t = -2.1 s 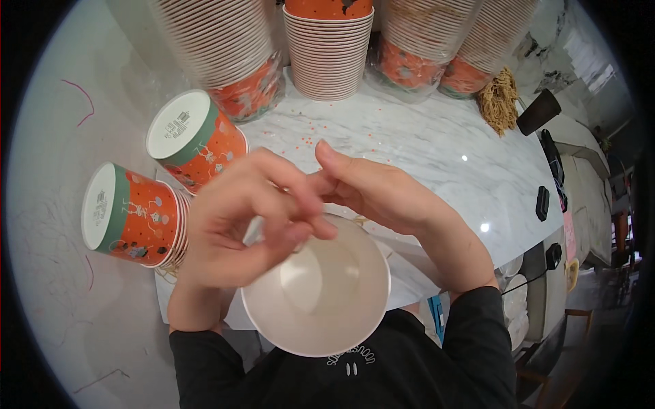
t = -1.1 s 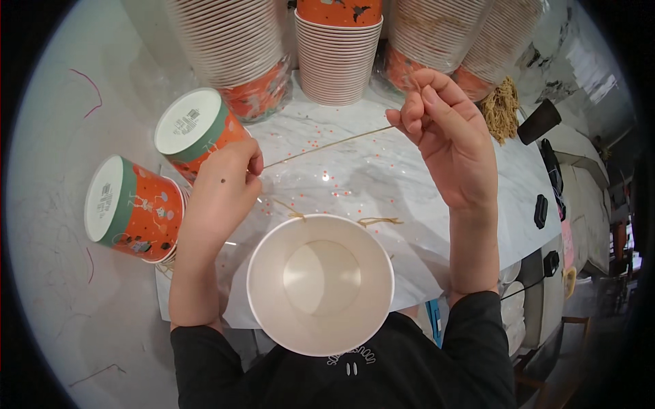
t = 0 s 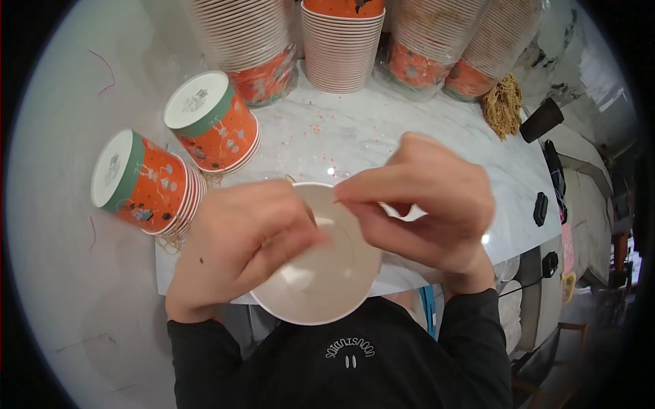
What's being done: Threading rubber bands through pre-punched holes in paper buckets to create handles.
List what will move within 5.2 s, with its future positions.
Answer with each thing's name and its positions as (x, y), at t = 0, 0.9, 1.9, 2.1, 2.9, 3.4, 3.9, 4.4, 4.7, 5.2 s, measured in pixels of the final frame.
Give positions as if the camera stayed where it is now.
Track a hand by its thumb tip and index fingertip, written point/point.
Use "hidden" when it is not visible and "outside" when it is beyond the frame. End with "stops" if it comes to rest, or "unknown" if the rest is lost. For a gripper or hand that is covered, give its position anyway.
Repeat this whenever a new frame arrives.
orange paper bucket: (315, 261) (295, 219) (298, 214) (309, 246) (346, 111) (338, 122) (334, 123) (319, 123) (320, 129) (315, 154)
tan handle string: (334, 201) (277, 181) (289, 183) (301, 224) (363, 104) (369, 85) (347, 116) (348, 125) stops
left hand: (325, 257)/(304, 235) (295, 286)/(299, 247) (295, 274)/(281, 247) (293, 253)/(280, 231) (328, 141)/(300, 143) (307, 116)/(318, 110) (324, 142)/(331, 117) (331, 150)/(337, 126) (338, 154)/(343, 133) (336, 143)/(348, 135)
right hand: (364, 203)/(352, 194) (331, 287)/(329, 279) (324, 262)/(315, 254) (315, 245)/(305, 235) (366, 135)/(370, 116) (350, 132)/(353, 112) (361, 134)/(357, 113) (364, 151)/(358, 129) stops

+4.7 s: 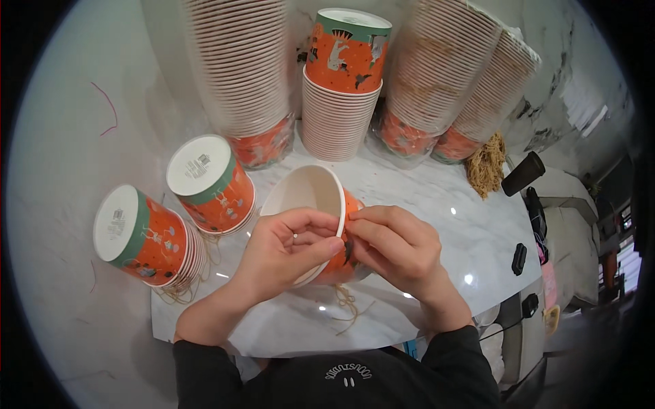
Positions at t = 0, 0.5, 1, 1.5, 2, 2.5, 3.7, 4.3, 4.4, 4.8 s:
orange paper bucket: (317, 215) (309, 234) (303, 254) (310, 244) (331, 274) (326, 284) (310, 261) stops
tan handle string: (348, 220) (346, 218) (343, 232) (345, 202) (342, 236) (324, 334) (285, 281) (279, 267) (277, 262) (279, 260)
left hand: (334, 244)/(338, 222) (332, 232)/(342, 223) (336, 239)/(334, 236) (339, 245)/(338, 238) (325, 239)/(335, 218) (326, 256)/(325, 246) (300, 208)/(297, 201) (300, 217)/(304, 208) (304, 217)/(308, 209) (305, 206)/(307, 202)
right hand: (356, 240)/(354, 225) (358, 238)/(354, 222) (362, 229)/(357, 218) (355, 242)/(348, 218) (359, 251)/(349, 241) (346, 238)/(339, 230) (319, 201)/(314, 194) (328, 215)/(323, 206) (328, 216)/(324, 207) (316, 218)/(322, 201)

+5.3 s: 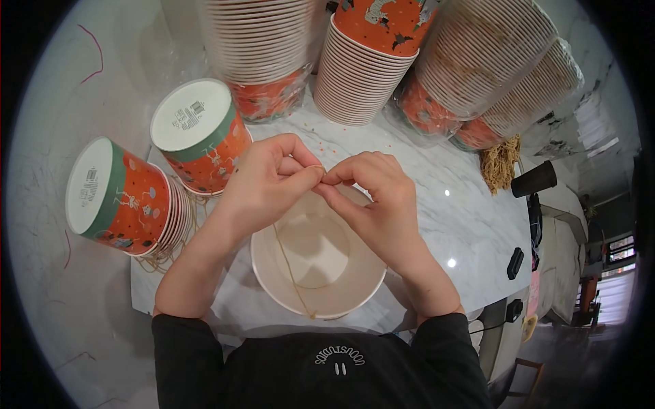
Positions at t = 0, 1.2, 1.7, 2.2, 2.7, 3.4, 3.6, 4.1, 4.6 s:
left hand: (314, 170)/(310, 172) (324, 190)/(323, 194) (316, 187)/(312, 183) (319, 178)/(319, 167) (321, 174)/(321, 166) (312, 169)/(310, 162) (314, 180)/(312, 176) (309, 172)/(305, 173) (297, 176)/(291, 176)
right hand: (326, 190)/(333, 181) (346, 198)/(348, 191) (339, 193)/(339, 180) (337, 169)/(343, 150) (337, 170)/(356, 134) (336, 171)/(348, 145) (335, 169)/(347, 146) (321, 183)/(337, 153) (337, 184)/(336, 177)

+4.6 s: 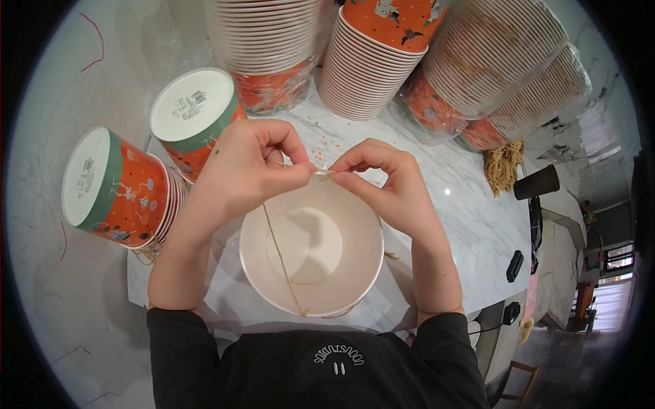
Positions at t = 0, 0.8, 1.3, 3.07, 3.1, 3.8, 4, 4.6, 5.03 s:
orange paper bucket: (311, 245) (311, 245) (311, 245) (188, 124) (179, 133) (20, 207) hidden (65, 179) (83, 168)
tan handle string: (272, 232) (270, 237) (280, 253) hidden hidden hidden hidden hidden hidden
stack of orange buckets with handles: (196, 123) (196, 123) (196, 123) (196, 123) (196, 123) (159, 143) (52, 195) (87, 179) (99, 175)
left hand: (300, 169)/(294, 170) (311, 182)/(307, 172) (323, 192)/(326, 153) (206, 321)/(172, 220) (184, 266)/(144, 159) (192, 204)/(50, 86) unknown
right hand: (341, 179)/(341, 172) (346, 190)/(345, 181) (334, 205)/(331, 185) (198, 163)/(242, 67) (197, 170)/(242, 75) (184, 202)/(204, 109) (130, 247)/(126, 114) (115, 230)/(122, 125) (138, 161)/(160, 141)

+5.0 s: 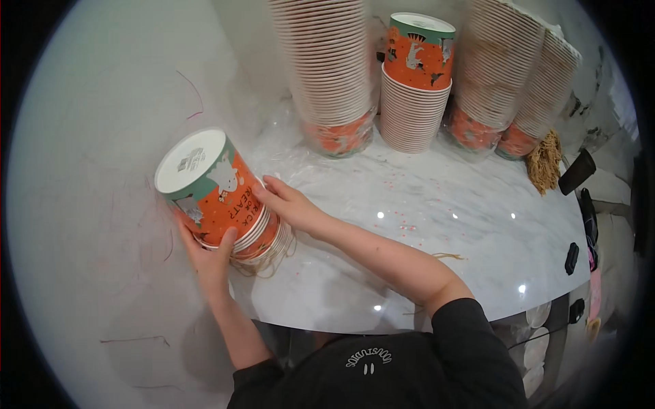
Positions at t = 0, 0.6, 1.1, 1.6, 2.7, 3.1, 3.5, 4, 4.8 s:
orange paper bucket: (208, 186) (114, 178) (132, 189) (194, 185) (224, 182) stops
stack of orange buckets with handles: (217, 196) (137, 182) (149, 191) (203, 190) (231, 189) stops
stack of orange paper buckets: (418, 61) (418, 61) (418, 61) (418, 61) (418, 61) (408, 58) (423, 42) (517, 21) (347, 295)
left hand: (232, 228)/(180, 209) (134, 250)/(138, 208) (150, 265)/(140, 226) (219, 227)/(184, 212) (373, 192)/(355, 151) (426, 118)/(358, 86) (438, 102)/(380, 55) (550, 133)/outside (334, 345)/(344, 276)
right hand: (253, 188)/(262, 179) (258, 120)/(235, 144) (260, 119)/(207, 195) (260, 180)/(259, 172) (441, 84)/(453, 78) (455, 72)/(435, 67) (467, 60)/(451, 49) (591, 91)/(554, 30) (437, 296)/(434, 292)

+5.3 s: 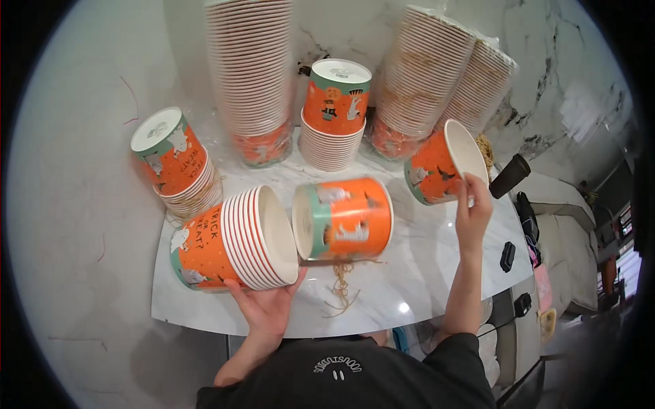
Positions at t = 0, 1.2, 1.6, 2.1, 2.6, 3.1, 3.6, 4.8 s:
stack of orange paper buckets: (233, 240) (243, 242) (223, 246) (163, 256) (167, 264) (179, 263) (182, 251) (166, 258)
orange paper bucket: hidden hidden (274, 238) (328, 180) (319, 167) stops
two nested orange paper buckets: hidden hidden hidden (244, 219) (246, 190) stops
orange paper bucket: hidden hidden hidden hidden hidden (188, 260) (346, 223) (422, 271)
orange paper bucket: hidden hidden hidden hidden hidden (221, 255) (422, 192) (516, 244)
left hand: (217, 282)/(253, 245) (235, 282)/(260, 253) (222, 293)/(246, 262) (170, 299)/(182, 261) (164, 313)/(181, 271) (181, 322)/(198, 277) (162, 296)/(181, 261) (403, 324)/(389, 244)
right hand: (461, 182)/(462, 177) (347, 230)/(348, 192) (287, 291)/(280, 275) (362, 209)/(365, 190) (325, 195)/(314, 168) (255, 320)/(234, 304) (434, 273)/(431, 257) (521, 268)/(526, 259)

